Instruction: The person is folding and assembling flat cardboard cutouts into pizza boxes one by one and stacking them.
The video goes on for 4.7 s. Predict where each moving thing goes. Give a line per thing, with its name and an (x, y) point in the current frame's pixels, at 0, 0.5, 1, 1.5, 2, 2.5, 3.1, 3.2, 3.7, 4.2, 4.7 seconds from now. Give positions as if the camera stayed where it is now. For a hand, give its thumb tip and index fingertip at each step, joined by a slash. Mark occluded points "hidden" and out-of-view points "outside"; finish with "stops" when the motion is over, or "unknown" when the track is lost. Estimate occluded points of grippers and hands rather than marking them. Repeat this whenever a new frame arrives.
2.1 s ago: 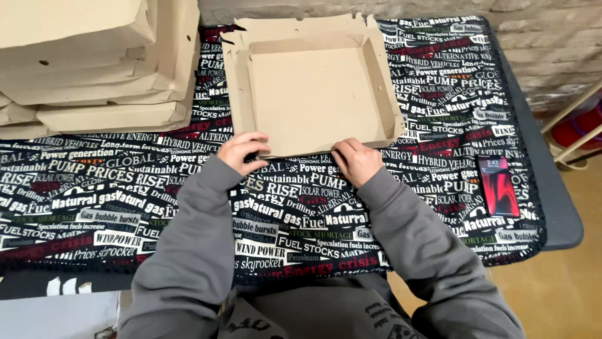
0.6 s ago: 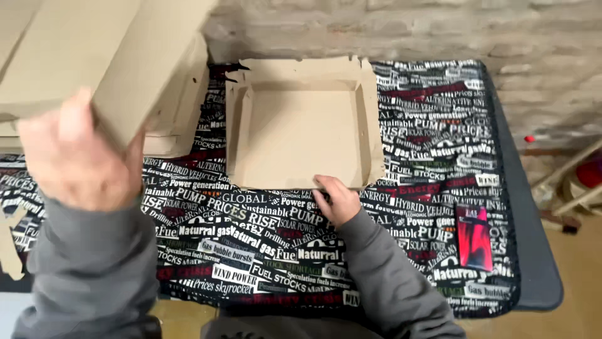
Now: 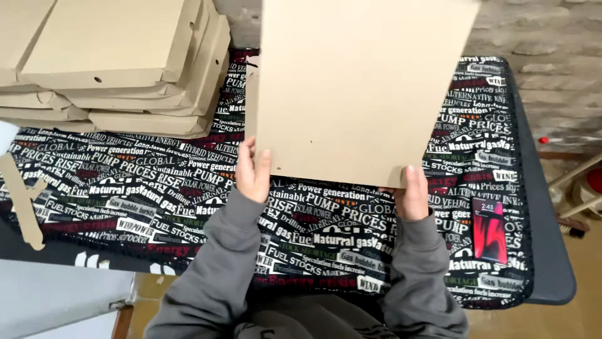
cardboard pizza box base: (323, 125) (318, 127) hidden hidden hidden hidden hidden hidden (292, 196) (287, 191) hidden
cardboard pizza box lid: (353, 89) (328, 124) (326, 125) (311, 187) (310, 186) (314, 176) (308, 181) (306, 184) (280, 193) (277, 184) (286, 194)
left hand: (266, 151)/(258, 136) (275, 163)/(258, 158) (271, 169)/(258, 164) (257, 233)/(249, 221) (253, 170)/(242, 164) (258, 140)/(251, 137) (244, 140)/(232, 125) (240, 143)/(236, 129) (212, 149)/(214, 149) (204, 147)/(214, 147) (211, 147)/(222, 150)
right hand: (414, 165)/(409, 150) (387, 162)/(393, 164) (384, 168)/(390, 168) (378, 226)/(382, 219) (376, 219)/(384, 211) (383, 213)/(393, 213) (388, 217)/(391, 217) (387, 218)/(390, 217) (366, 243)/(375, 214) (381, 208)/(366, 189) (381, 220)/(356, 198)

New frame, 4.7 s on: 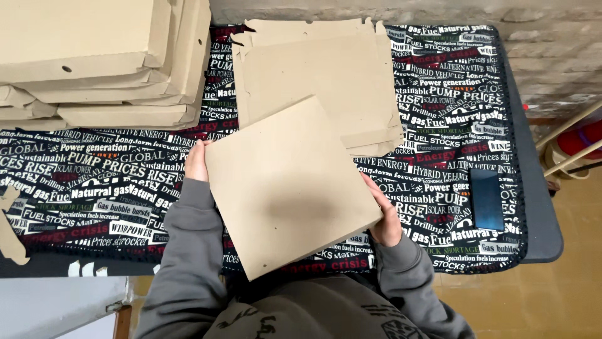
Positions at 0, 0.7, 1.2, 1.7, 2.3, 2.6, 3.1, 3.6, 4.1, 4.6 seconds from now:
cardboard pizza box lid: (290, 186) (326, 187) (254, 118) outside outside outside outside stops
cardboard pizza box lid with finger hole: (318, 83) (318, 83) (318, 83) (318, 83) (318, 83) (318, 83) (311, 94) (311, 108) (312, 134) (316, 145)
left hand: (203, 142)/(214, 144) (232, 166)/(241, 147) (115, 162)/(134, 130) outside outside outside (257, 156)/(260, 149) (251, 176)/(257, 173) (262, 197)/(263, 196) (272, 212)/(266, 199)
right hand: (391, 206)/(362, 185) (429, 158)/(413, 157) (407, 154)/(395, 138) (365, 196)/(362, 187) (353, 201)/(352, 192) (348, 199)/(346, 191) (348, 199)/(347, 191) (333, 174)/(341, 159) (324, 188)/(331, 186) (314, 207)/(320, 201)

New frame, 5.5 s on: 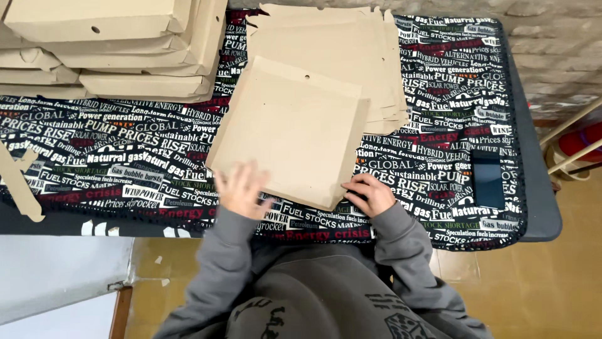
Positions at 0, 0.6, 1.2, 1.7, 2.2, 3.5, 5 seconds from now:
cardboard pizza box lid with finger hole: (292, 132) (288, 127) (288, 130) (288, 128) (285, 127) (332, 140) (282, 64)
left hand: (273, 194)/(268, 170) (329, 210)/(324, 212) (327, 203)/(319, 205) (328, 204)/(320, 205) (331, 203)/(317, 204) (309, 231)/(305, 206) (208, 162)/(199, 156)
right hand: (346, 194)/(343, 186) (339, 189)/(339, 186) (333, 193)/(333, 192) (329, 196)/(329, 195) (338, 185)/(334, 176) (323, 211)/(321, 207) (365, 213)/(371, 200)

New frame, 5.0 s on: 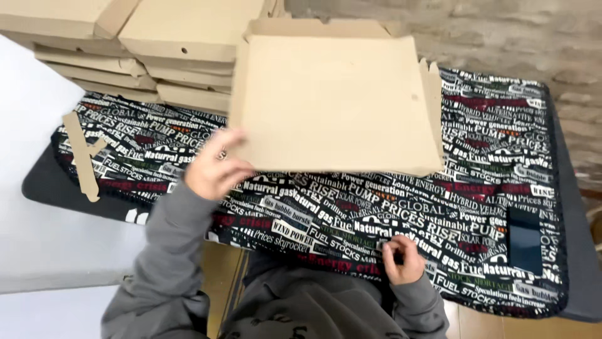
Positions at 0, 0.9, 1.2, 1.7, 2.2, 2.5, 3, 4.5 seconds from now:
cardboard pizza box lid with finger hole: (334, 99) (201, 14) (197, 34) stops
cardboard pizza box base: (371, 100) (371, 100) (368, 109) (370, 96) (362, 98) (360, 111) (365, 106) (364, 100)
left hand: (254, 173)/(248, 167) (226, 81)/(220, 87) (315, 160)/(316, 139) (318, 147)/(318, 145) (318, 150)/(323, 139) (283, 146)/(290, 126) (298, 131)/(297, 125) (308, 137)/(308, 131)
right hand: (387, 249)/(396, 238) (378, 242)/(379, 231) (382, 199)/(385, 188) (361, 160)/(361, 150) (382, 156)/(382, 157) (447, 142)/(420, 146) (439, 149)/(469, 134) (408, 145)/(416, 136)

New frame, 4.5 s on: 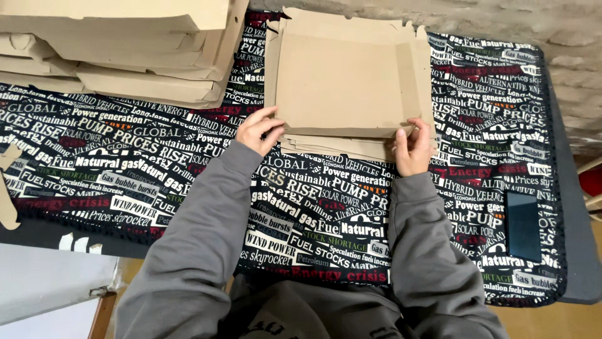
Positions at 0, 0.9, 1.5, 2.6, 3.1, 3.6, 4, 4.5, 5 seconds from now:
cardboard pizza box lid with finger hole: (118, 11) (118, 11) outside (378, 63) (353, 80) (356, 75) (351, 73) (351, 81) (354, 73)
cardboard pizza box base: (350, 83) (346, 86) (347, 86) (351, 135) (346, 144) stops
left hand: (282, 128)/(282, 121) (273, 103)/(258, 84) (191, 10)/(204, 14) (296, 98)/(286, 96) (283, 113)/(276, 112) (275, 115)/(271, 114) (269, 114)/(265, 113) (271, 115)/(271, 121) (268, 110)/(269, 115)
right hand: (400, 131)/(409, 120) (420, 126)/(408, 124) (422, 129)/(411, 128) (436, 121)/(446, 112) (412, 122)/(426, 116) (414, 121)/(429, 113) (410, 122)/(424, 113) (412, 124)/(425, 117) (423, 119)/(429, 108)

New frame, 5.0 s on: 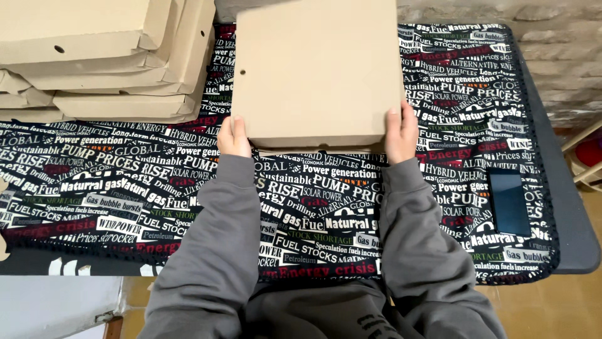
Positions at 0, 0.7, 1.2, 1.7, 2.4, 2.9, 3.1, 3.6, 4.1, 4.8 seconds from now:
cardboard pizza box lid with finger hole: (318, 72) (322, 80) (323, 82) (323, 84) (323, 88) (323, 89) (323, 89) (315, 90) (317, 70) (312, 69)
left hand: (239, 117)/(242, 122) (245, 116)/(251, 114) (245, 117)/(253, 117) (251, 116)/(242, 118) (253, 120)/(248, 119) (259, 124)/(252, 123) (256, 123)/(250, 119) (247, 116)/(242, 106) (233, 115)/(230, 98) (219, 115)/(229, 103)
right hand: (389, 108)/(395, 97) (405, 109)/(402, 101) (403, 109)/(402, 104) (401, 112)/(402, 107) (387, 123)/(392, 113) (386, 134)/(391, 114) (380, 135)/(391, 113) (383, 135)/(384, 113) (397, 116)/(404, 94) (402, 108)/(398, 93)

